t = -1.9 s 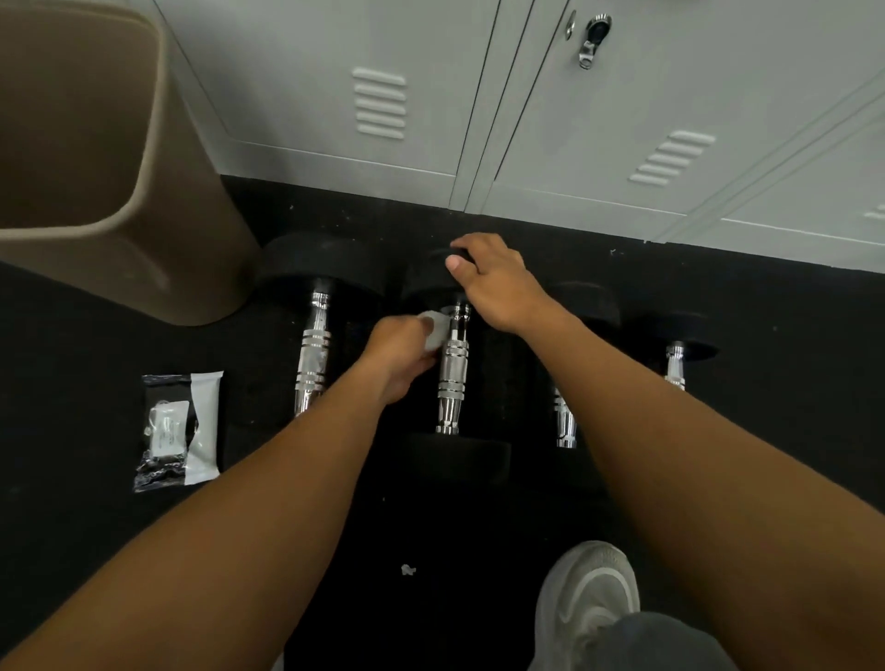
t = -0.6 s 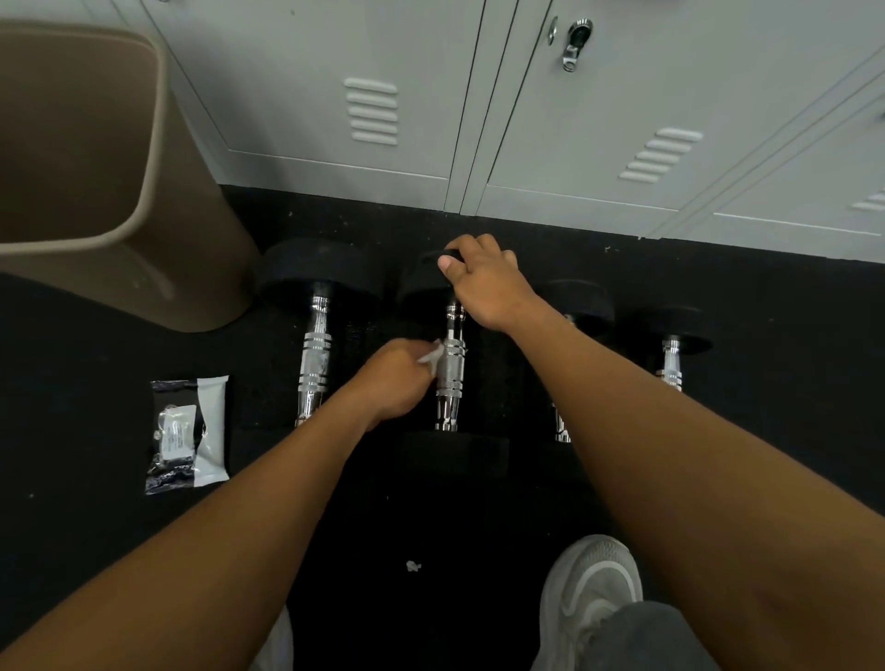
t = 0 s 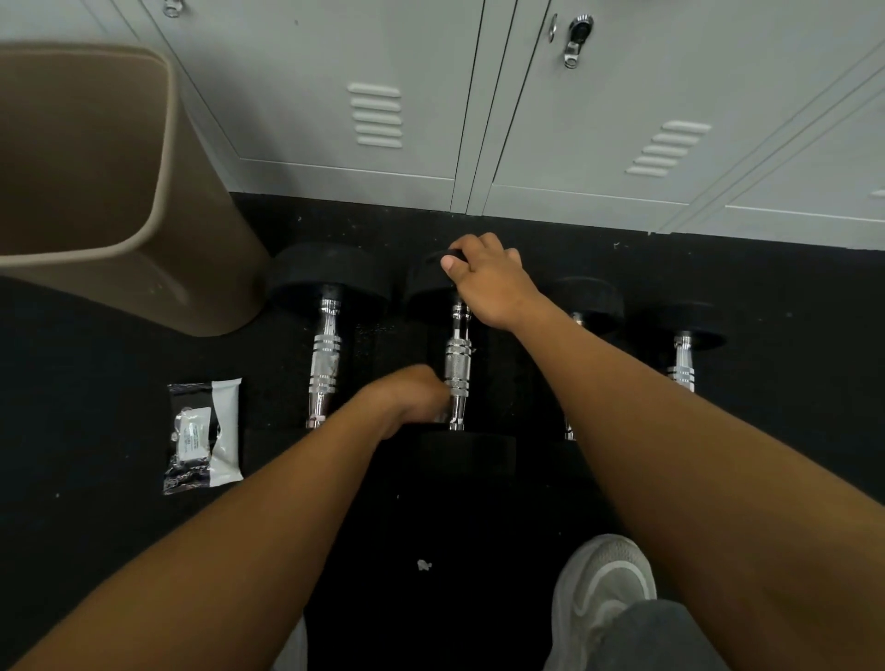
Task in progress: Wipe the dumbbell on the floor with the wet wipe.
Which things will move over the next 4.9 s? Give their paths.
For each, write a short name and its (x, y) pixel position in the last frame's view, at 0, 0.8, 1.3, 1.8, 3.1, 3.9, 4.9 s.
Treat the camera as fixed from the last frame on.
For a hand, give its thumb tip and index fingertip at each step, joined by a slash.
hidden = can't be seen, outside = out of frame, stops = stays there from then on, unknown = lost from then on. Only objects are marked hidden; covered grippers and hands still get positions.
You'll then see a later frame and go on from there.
white wet wipe: hidden hidden (425, 360) (454, 342) (451, 364) (344, 329) (297, 319)
left hand: (437, 407)/(442, 416) (430, 395)/(438, 409) (420, 358)/(429, 378) (455, 398)/(461, 337) (431, 382)/(468, 364) (310, 337)/(353, 314) (299, 418)/(295, 389)
right hand: (447, 255)/(450, 249) (445, 254)/(448, 250) (445, 254)/(448, 249) (446, 254)/(446, 249) (446, 253)/(449, 248) (369, 298)/(363, 245) (324, 328)/(317, 326)

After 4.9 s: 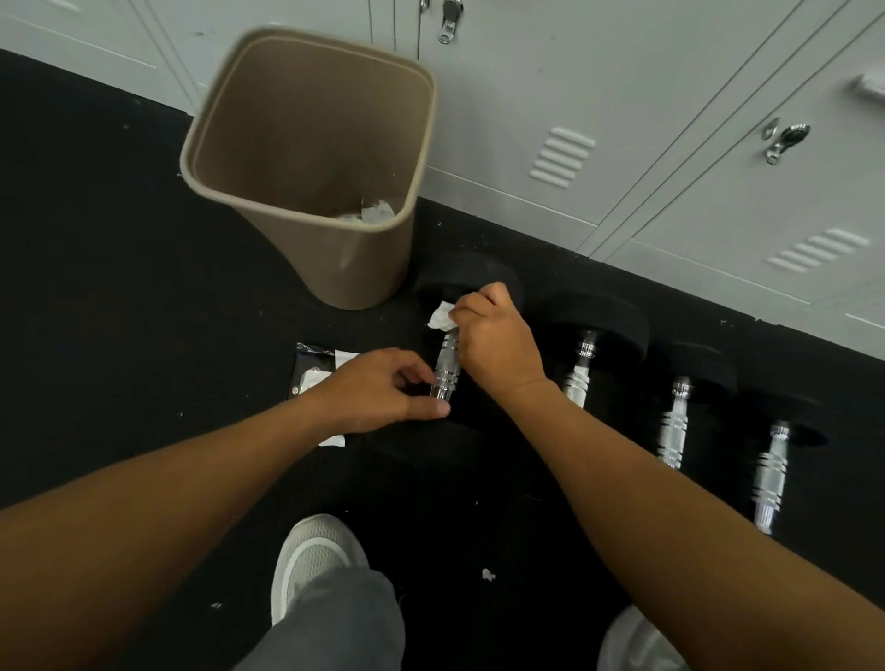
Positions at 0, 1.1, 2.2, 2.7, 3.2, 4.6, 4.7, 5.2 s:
white wet wipe: (444, 317) (428, 388) (468, 386) (429, 382) (439, 339) (498, 371) (487, 366) (472, 345)
left hand: (451, 408)/(439, 380) (450, 437)/(403, 383) (446, 435)/(402, 392) stops
right hand: (466, 331)/(459, 327) (468, 401)/(442, 390) (496, 378)/(471, 375) (459, 395)/(436, 390) (463, 372)/(451, 361) (507, 353)/(505, 352) (495, 353)/(495, 350) (455, 354)/(457, 326)

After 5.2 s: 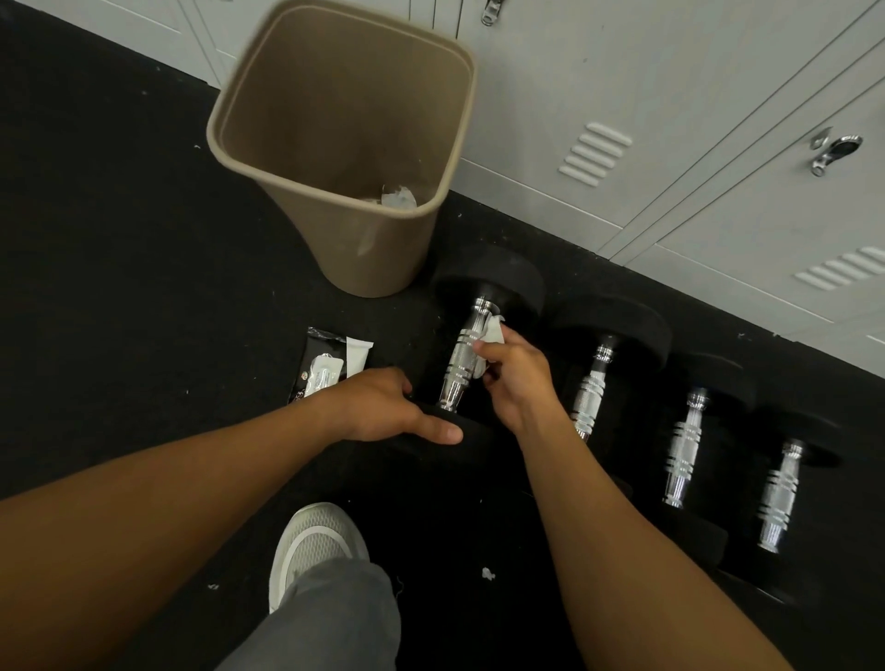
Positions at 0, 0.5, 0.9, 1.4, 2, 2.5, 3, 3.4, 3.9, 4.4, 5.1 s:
white wet wipe: (489, 342) (489, 343) (492, 331) (502, 336) (481, 321) (479, 349) (504, 371) (469, 399) (470, 400) (499, 360) (492, 354)
right hand: (471, 350)/(475, 322) (480, 326)/(492, 320) (473, 353)/(473, 322) (499, 347)/(500, 328) (482, 326)/(471, 328) (471, 352)/(459, 367) (501, 377)/(493, 388) (479, 408)/(467, 415) (469, 394)/(455, 402) (516, 366)/(503, 352) (506, 366)/(483, 336)

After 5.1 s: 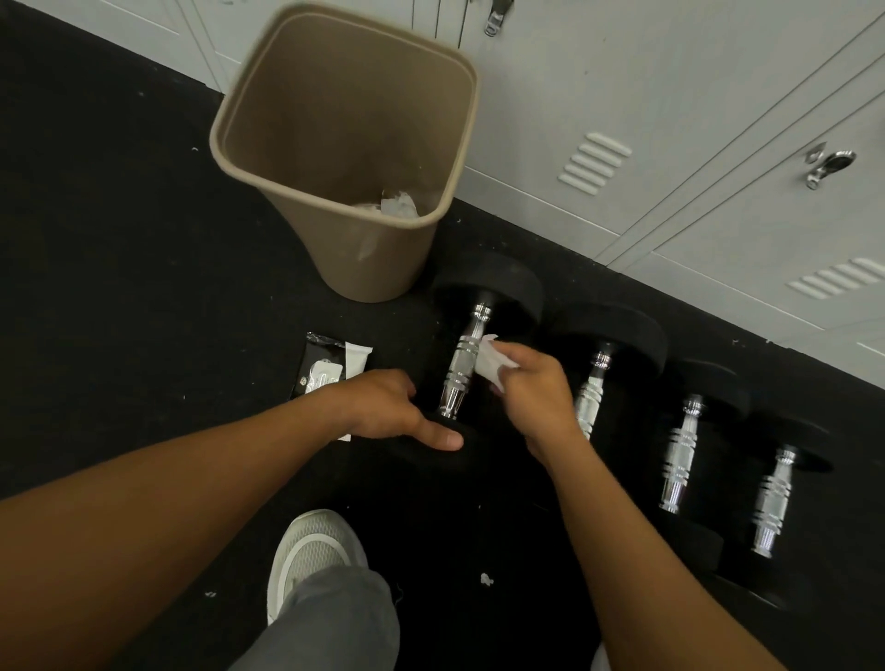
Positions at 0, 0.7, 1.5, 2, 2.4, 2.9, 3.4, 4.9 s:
white wet wipe: (492, 361) (428, 315) (462, 326) (458, 334) (443, 385) (432, 400) (424, 398) (463, 318)
left hand: (461, 440)/(416, 391) (420, 318)/(422, 305) (463, 327)/(475, 332) (458, 340)/(470, 340) (428, 388)/(432, 405) (425, 391)/(432, 398) (422, 390)/(426, 395) (464, 331)/(477, 336)
right hand: (506, 373)/(483, 343) (539, 255)/(539, 233) (503, 276)/(503, 239) (496, 276)/(499, 239) stops

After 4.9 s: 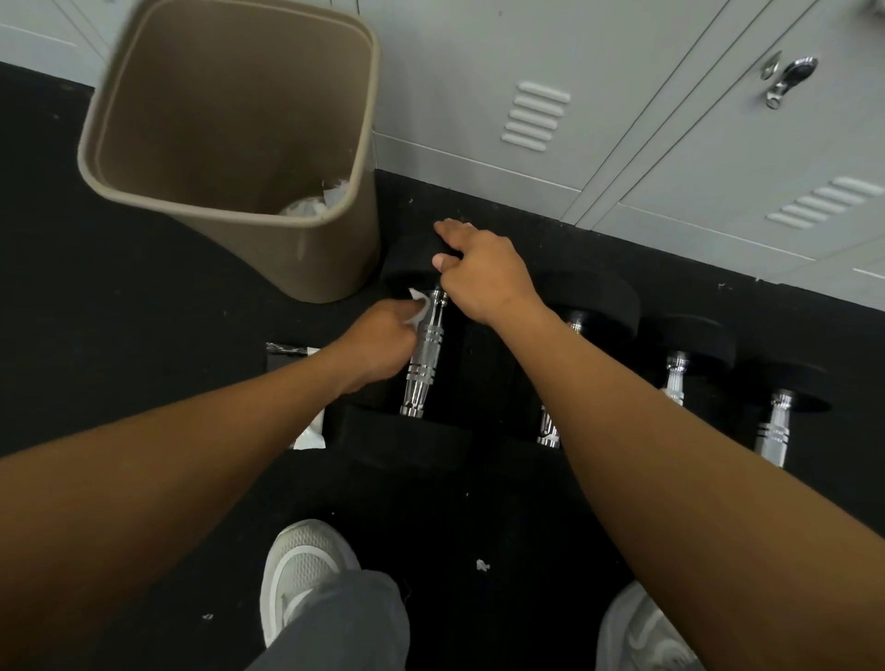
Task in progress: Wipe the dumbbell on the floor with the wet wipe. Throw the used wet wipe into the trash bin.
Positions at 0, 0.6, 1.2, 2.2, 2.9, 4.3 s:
white wet wipe: (418, 307) (424, 320) (424, 323) (382, 337) (370, 292) (237, 136)
left hand: (420, 320)/(436, 323) (417, 333)/(439, 317) (412, 340)/(438, 328) (357, 353)/(404, 331) (326, 310)/(351, 283) (190, 109)/(196, 95)
right hand: (440, 258)/(440, 216) (438, 257)/(438, 217) (435, 257)/(436, 217) (439, 246)/(437, 220) (409, 289)/(404, 273) (284, 54)/(282, 39)

